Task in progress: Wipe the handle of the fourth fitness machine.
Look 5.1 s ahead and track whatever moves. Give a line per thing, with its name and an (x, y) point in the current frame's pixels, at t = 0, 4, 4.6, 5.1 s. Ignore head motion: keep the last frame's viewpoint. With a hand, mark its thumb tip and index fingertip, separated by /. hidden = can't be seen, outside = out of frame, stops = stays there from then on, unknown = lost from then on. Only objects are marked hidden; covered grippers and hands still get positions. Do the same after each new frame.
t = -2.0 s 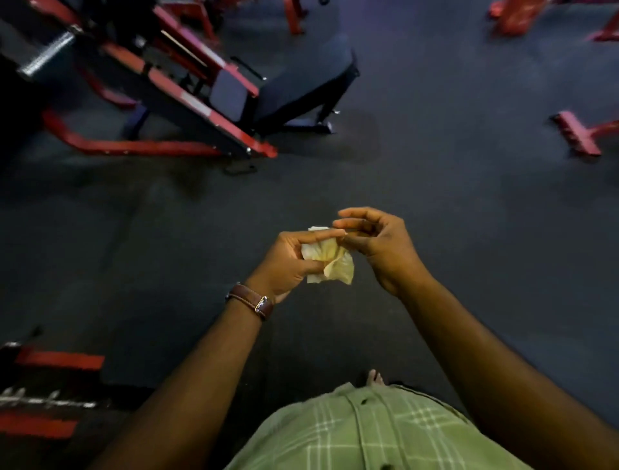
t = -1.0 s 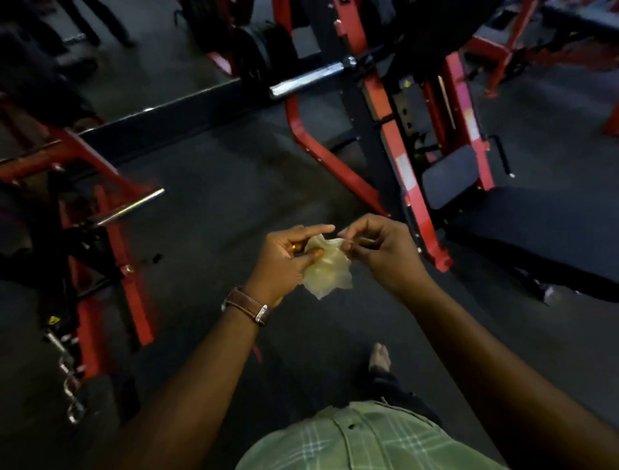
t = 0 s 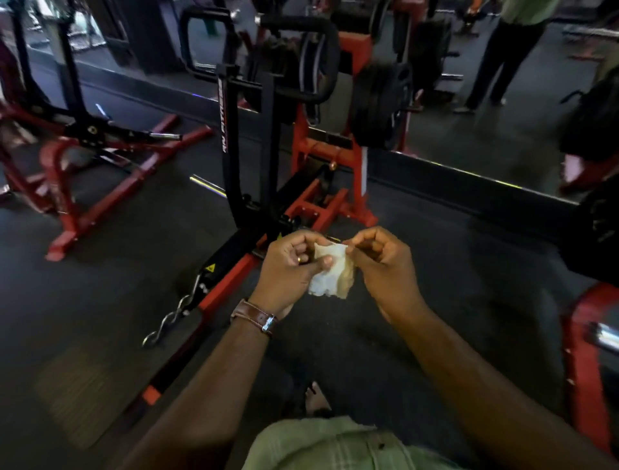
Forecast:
white cleaning wipe: (332, 271) hidden hidden (320, 115)
left hand: (334, 263)/(329, 249) (276, 89)/(287, 108) (282, 97)/(292, 102) (277, 100)/(290, 103)

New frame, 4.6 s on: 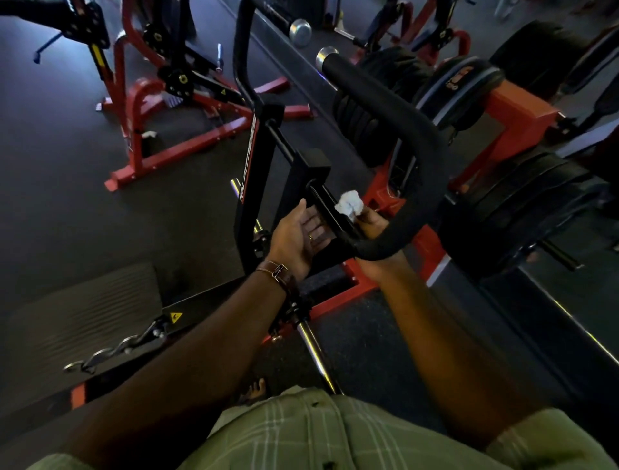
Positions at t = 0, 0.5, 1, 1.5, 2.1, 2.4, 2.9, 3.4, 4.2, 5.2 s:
white cleaning wipe: hidden (350, 270) (303, 204) (315, 217) (326, 227) (349, 246) (360, 211) (346, 218) (371, 225) (374, 252)
left hand: (307, 202)/(329, 209) (299, 201)/(324, 209) (292, 198)/(329, 208) (306, 196)/(325, 207) (306, 212)/(316, 201) (303, 211)/(319, 199) (319, 211)/(328, 197) (321, 208)/(332, 194) (348, 208)/(350, 219) (354, 212)/(344, 222)

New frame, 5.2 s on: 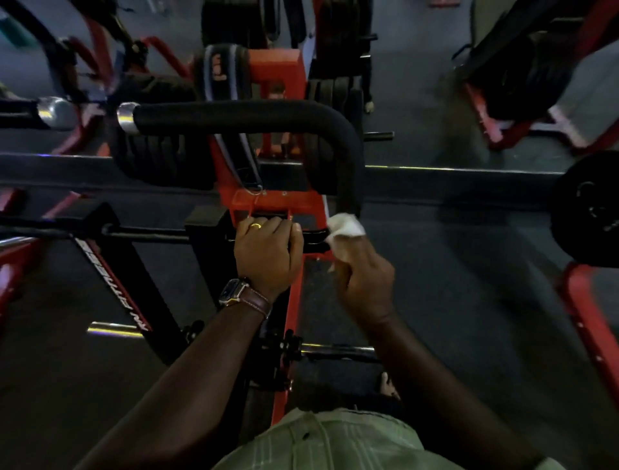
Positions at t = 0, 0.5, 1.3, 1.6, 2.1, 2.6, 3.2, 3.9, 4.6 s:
white cleaning wipe: (344, 231) (311, 231) (366, 219) (330, 261) (353, 233) (355, 230) (358, 186) (341, 236) (365, 188)
right hand: (337, 248)/(337, 234) (306, 249)/(304, 236) (367, 214)/(355, 204) (333, 258)/(318, 254) (354, 224)/(346, 214) (358, 220)/(341, 214) (354, 192)/(365, 153) (343, 238)/(327, 214) (367, 172)/(351, 171)

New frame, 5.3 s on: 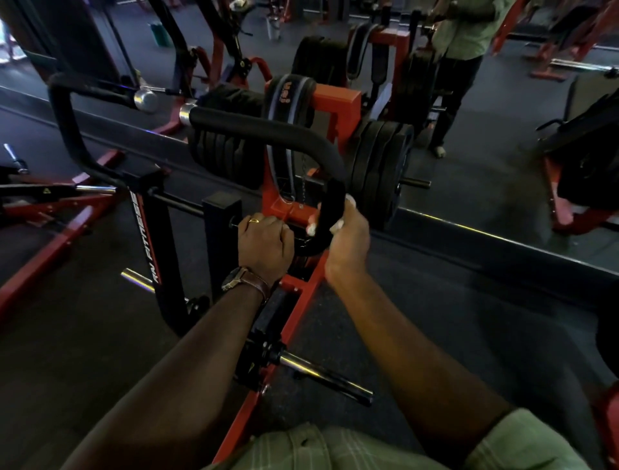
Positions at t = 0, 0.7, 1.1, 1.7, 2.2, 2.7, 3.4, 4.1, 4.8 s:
white cleaning wipe: (337, 224) (346, 181) (344, 207) (325, 166) (330, 165) (343, 160) (319, 178) hidden hidden
left hand: (282, 225)/(279, 242) (286, 231)/(281, 247) (292, 222)/(277, 231) (293, 223)/(288, 231) (287, 198)/(280, 208) (286, 200)/(281, 207) (290, 201)/(287, 206) (283, 195)/(287, 210) (280, 192)/(278, 207)
right hand: (339, 209)/(314, 221) (338, 179)/(328, 173) (333, 204)/(333, 193) (307, 175)/(334, 136) (330, 161)/(352, 133) (346, 133)/(315, 157) (330, 138)/(311, 157) (293, 154)/(296, 112) (287, 137)/(285, 113)

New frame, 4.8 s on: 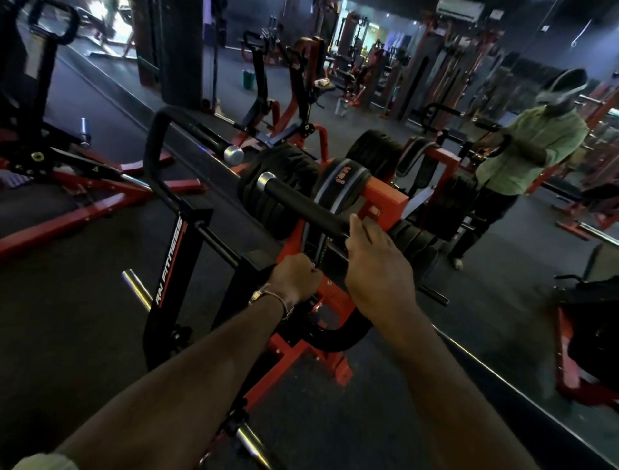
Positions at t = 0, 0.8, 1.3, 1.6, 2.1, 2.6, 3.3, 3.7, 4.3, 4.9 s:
white cleaning wipe: hidden (360, 249) (362, 243) (363, 239) (365, 233) (364, 237) (343, 241) (336, 238) (321, 217) (308, 215)
left hand: (314, 271)/(307, 286) (314, 265)/(306, 282) (319, 274)/(313, 275) (318, 273)/(309, 270) (315, 270)/(305, 282) (315, 267)/(306, 281) (315, 270)/(306, 276) (316, 273)/(306, 279) (316, 266)/(306, 280) (288, 195)/(293, 212)
right hand: (347, 239)/(351, 215) (353, 229)/(347, 239) (331, 236)/(345, 219) (340, 227)/(339, 233) (351, 229)/(354, 224) (343, 220)/(329, 239) (344, 252)/(343, 217) (340, 253)/(346, 217) (323, 213)/(324, 225) (314, 223)/(318, 193)

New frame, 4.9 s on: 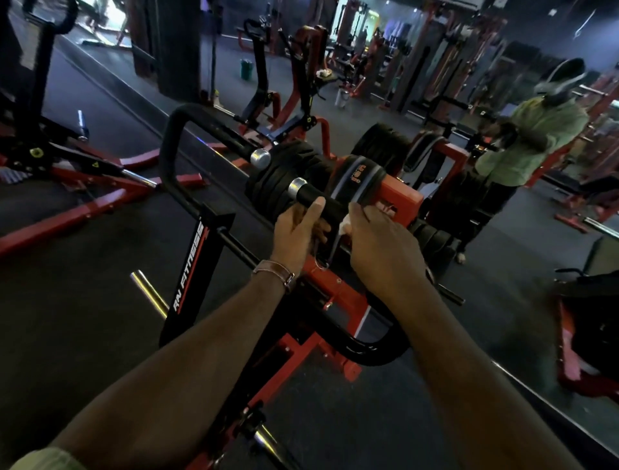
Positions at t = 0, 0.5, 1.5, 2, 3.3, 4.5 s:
white cleaning wipe: (345, 225) (353, 225) (344, 231) (320, 209) (315, 192) (298, 195)
left hand: (321, 202)/(327, 220) (317, 202)/(319, 213) (294, 197)/(310, 208) (293, 195)/(304, 206) (289, 207)/(291, 180) (315, 215)/(308, 215)
right hand: (353, 234)/(355, 201) (352, 218)/(351, 233) (344, 240)/(362, 203) (316, 221)/(332, 193) (298, 175)/(299, 202) (288, 188)/(294, 201)

